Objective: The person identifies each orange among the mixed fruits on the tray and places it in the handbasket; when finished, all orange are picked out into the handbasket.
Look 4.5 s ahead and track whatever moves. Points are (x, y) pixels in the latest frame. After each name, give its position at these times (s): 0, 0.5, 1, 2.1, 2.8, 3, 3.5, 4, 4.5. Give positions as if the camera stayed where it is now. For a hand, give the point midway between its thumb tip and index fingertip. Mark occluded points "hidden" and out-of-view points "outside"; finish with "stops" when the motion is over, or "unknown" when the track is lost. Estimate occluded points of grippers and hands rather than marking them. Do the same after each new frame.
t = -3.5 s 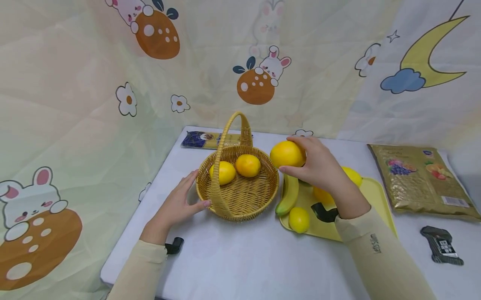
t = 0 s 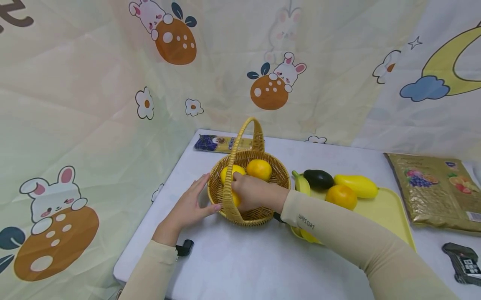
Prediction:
right hand: (232, 203) (233, 201) (241, 184) (322, 156) (344, 173) (347, 178) (346, 188) (343, 192) (342, 195)

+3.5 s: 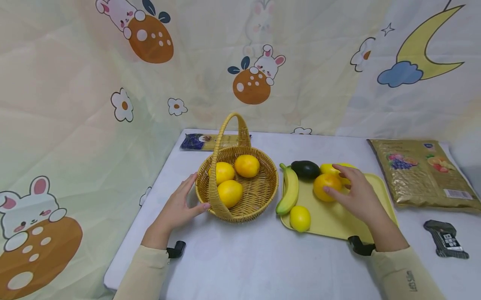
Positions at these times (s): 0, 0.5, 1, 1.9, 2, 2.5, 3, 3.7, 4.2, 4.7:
deep-colored round orange: (327, 187) (328, 188) (327, 188) (326, 186) (326, 185) (321, 179) (312, 172) (290, 162) (267, 163) (255, 170)
right hand: (331, 177) (328, 182) (328, 185) (327, 182) (326, 181) (322, 175) (314, 169) (289, 159) (266, 162) (252, 168)

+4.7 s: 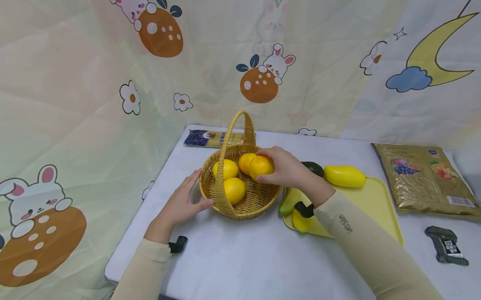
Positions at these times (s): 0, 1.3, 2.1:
deep-colored round orange: (262, 168) (253, 182) (259, 184)
right hand: (258, 167) (250, 182) (254, 178)

